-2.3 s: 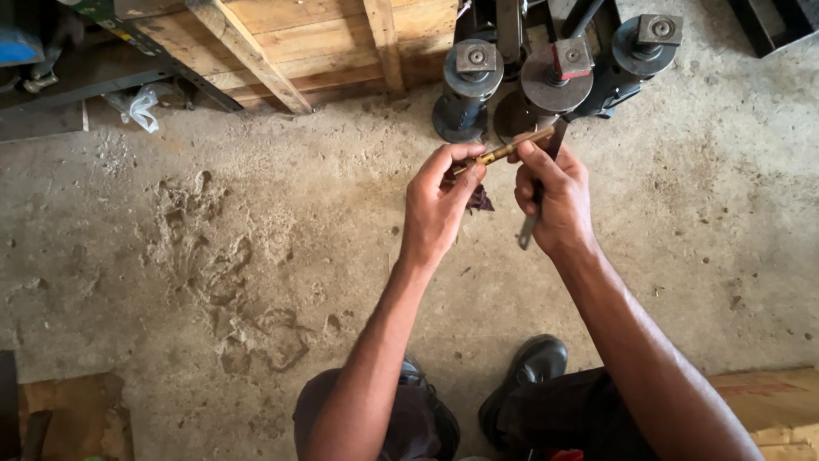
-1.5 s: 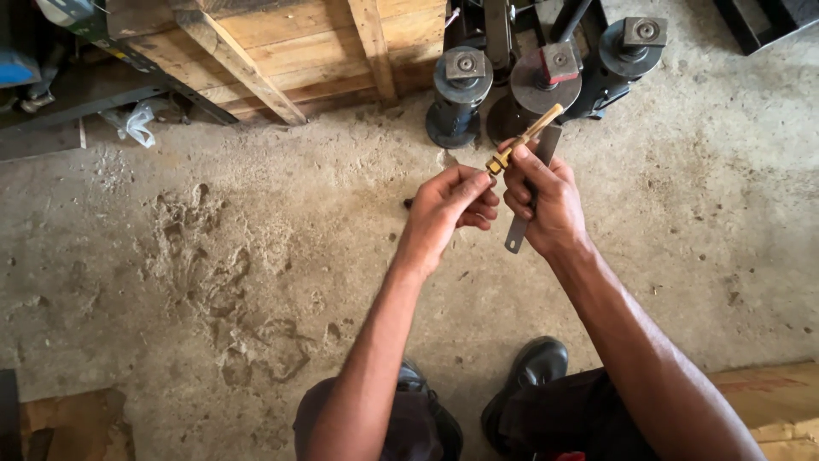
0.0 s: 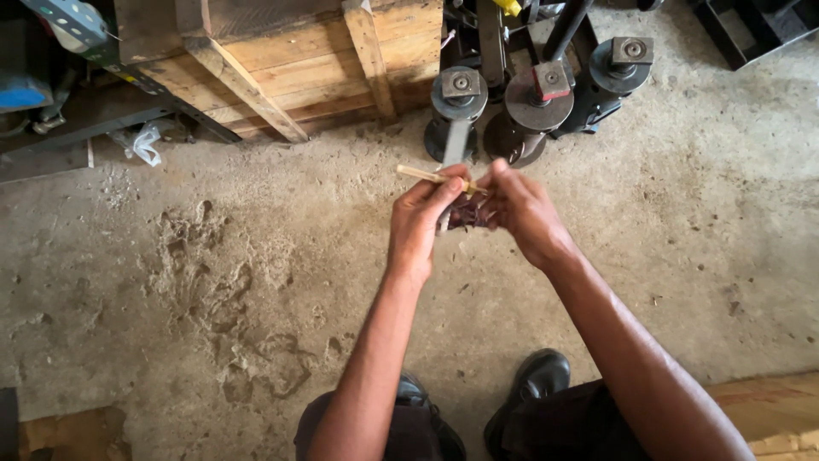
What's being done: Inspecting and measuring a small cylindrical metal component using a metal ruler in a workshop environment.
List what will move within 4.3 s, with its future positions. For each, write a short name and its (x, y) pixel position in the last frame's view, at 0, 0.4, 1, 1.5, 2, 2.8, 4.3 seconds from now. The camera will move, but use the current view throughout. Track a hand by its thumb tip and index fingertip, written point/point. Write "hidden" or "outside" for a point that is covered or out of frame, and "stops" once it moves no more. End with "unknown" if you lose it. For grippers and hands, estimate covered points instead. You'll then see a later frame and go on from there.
small brass cylindrical component: (442, 179) (431, 179) (435, 179) (433, 176) (436, 176) (447, 178) (426, 172)
short steel ruler: (452, 173) (445, 177) (435, 182) (446, 182) (449, 181) (460, 183) (440, 184)
left hand: (456, 187)/(458, 178) (443, 176)/(453, 173) (438, 176)/(447, 179) (454, 180)/(463, 175) (457, 183)/(465, 175) (468, 196)/(476, 184) (445, 180)/(454, 176)
right hand: (503, 163)/(480, 187) (472, 191)/(476, 185) (481, 186)/(482, 184) (476, 191)/(480, 181) (494, 174)/(482, 196) (496, 177)/(489, 194) (485, 180)/(479, 182)

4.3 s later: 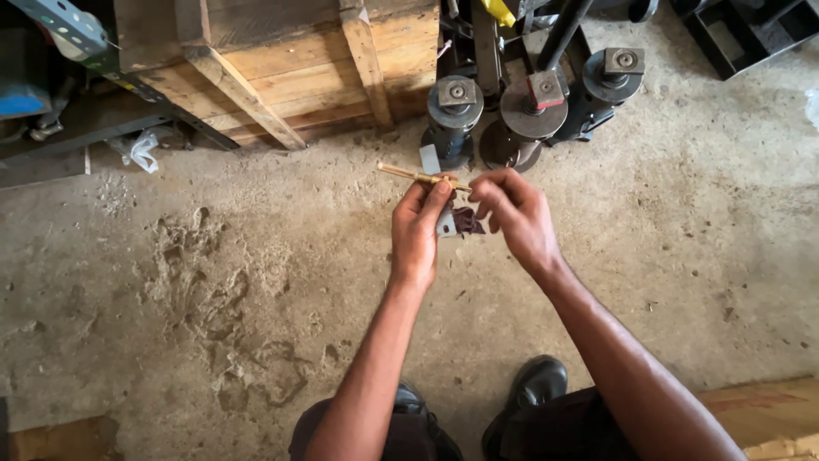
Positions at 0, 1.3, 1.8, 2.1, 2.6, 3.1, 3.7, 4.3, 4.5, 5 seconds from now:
small brass cylindrical component: (424, 178) (432, 186) (420, 187) (422, 191) (417, 190) (429, 193) (427, 187) (424, 180) (439, 157) outside
short steel ruler: (438, 190) (446, 193) (433, 198) (439, 204) (430, 202) (443, 206) (439, 196) (441, 187) (436, 156) outside
left hand: (443, 186)/(451, 182) (456, 188)/(464, 195) (433, 183)/(441, 195) (439, 188)/(443, 199) (429, 182)/(439, 195) (446, 190)/(455, 202) (441, 186)/(451, 199) (443, 181)/(454, 182) (438, 157)/(453, 164) outside
right hand: (482, 186)/(476, 188) (483, 186)/(476, 213) (461, 205)/(464, 185) (461, 204)/(471, 205) (453, 212)/(460, 184) (481, 185)/(480, 207) (463, 192)/(465, 182) (465, 173)/(463, 183) (466, 155)/(464, 161) outside/(445, 46)

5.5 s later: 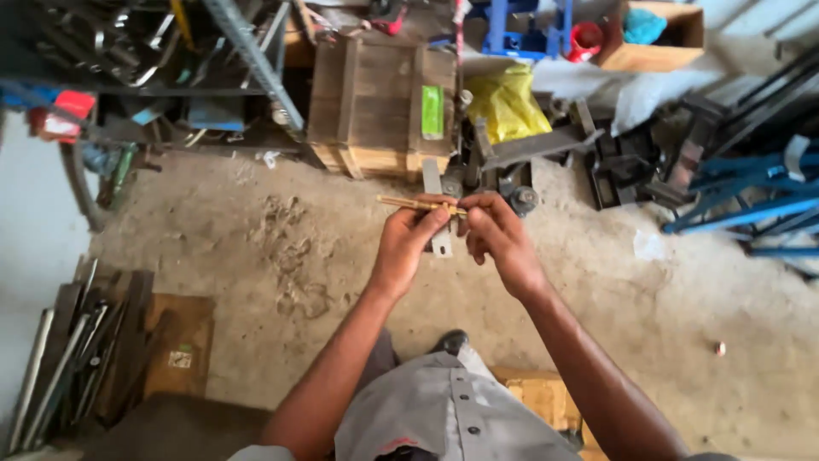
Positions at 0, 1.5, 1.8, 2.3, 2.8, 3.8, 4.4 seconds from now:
small brass cylindrical component: (422, 205) (269, 15) outside outside hidden hidden hidden
short steel ruler: (436, 209) (172, 6) outside hidden hidden outside outside
left hand: (441, 212)/(451, 206) (207, 41)/(215, 28) outside outside outside outside outside/(240, 3)
right hand: (477, 208)/(467, 209) (303, 33)/(300, 41) outside outside outside outside outside

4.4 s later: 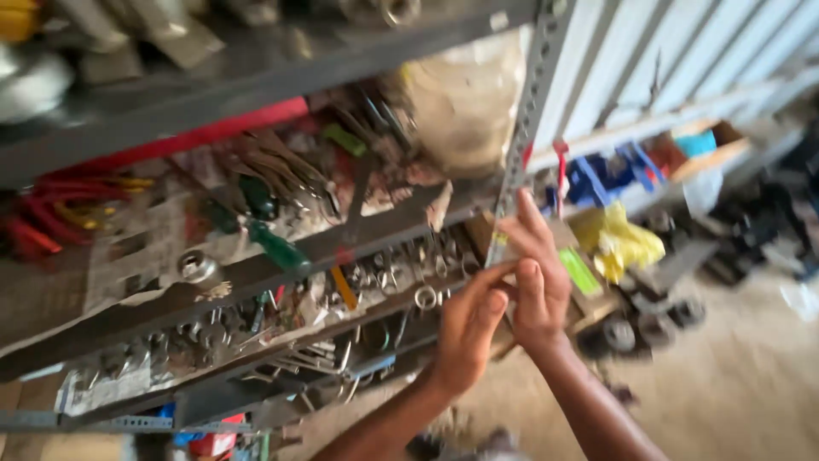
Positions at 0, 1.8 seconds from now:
right hand: (528, 263)/(510, 216) outside

